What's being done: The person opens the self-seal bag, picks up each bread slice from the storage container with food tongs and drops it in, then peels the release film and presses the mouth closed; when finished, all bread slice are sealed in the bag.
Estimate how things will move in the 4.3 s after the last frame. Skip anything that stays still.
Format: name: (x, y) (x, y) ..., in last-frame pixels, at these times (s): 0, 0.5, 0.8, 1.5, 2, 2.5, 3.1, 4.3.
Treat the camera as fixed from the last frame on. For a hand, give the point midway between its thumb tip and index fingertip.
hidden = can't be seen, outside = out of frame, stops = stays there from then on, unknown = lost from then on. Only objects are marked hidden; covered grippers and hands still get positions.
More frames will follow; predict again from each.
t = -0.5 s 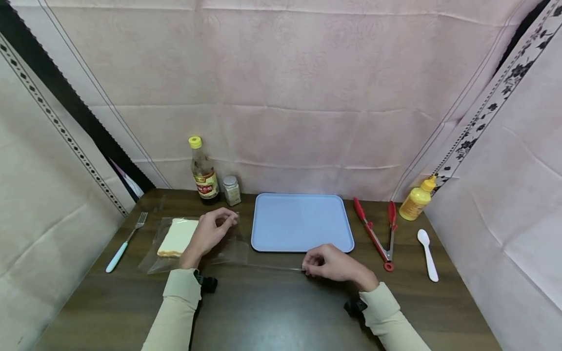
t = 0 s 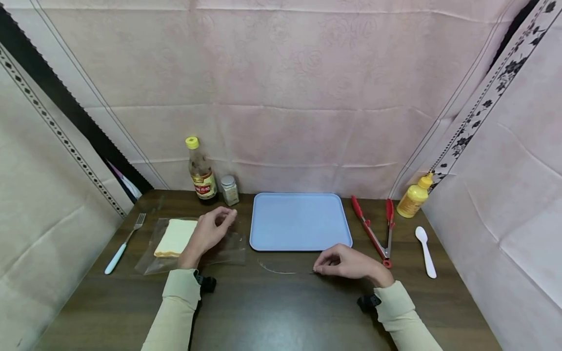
clear self-seal bag with bread slices: (188, 243) (189, 242) (189, 242) (197, 236) (203, 230) (202, 228) (210, 232) (284, 219)
left hand: (232, 213) (218, 207) (216, 206) (226, 204) (220, 193) (216, 187) (199, 183) (238, 174)
right hand: (315, 270) (317, 259) (321, 257) (242, 263) (228, 240) (222, 236) (254, 211) (321, 178)

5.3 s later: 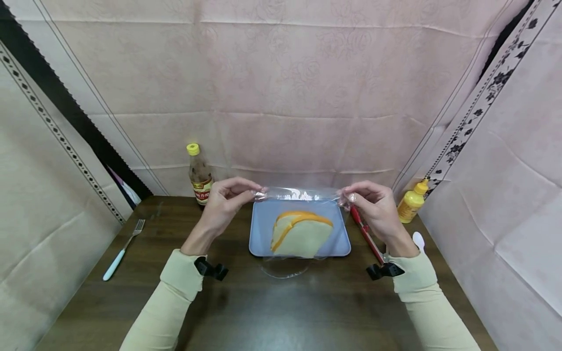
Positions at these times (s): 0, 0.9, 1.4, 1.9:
clear self-seal bag with bread slices: (299, 227) (304, 234) (297, 229) (252, 227)
left hand: (255, 192) (257, 197) (257, 200) (206, 197)
right hand: (344, 195) (352, 201) (338, 199) (285, 199)

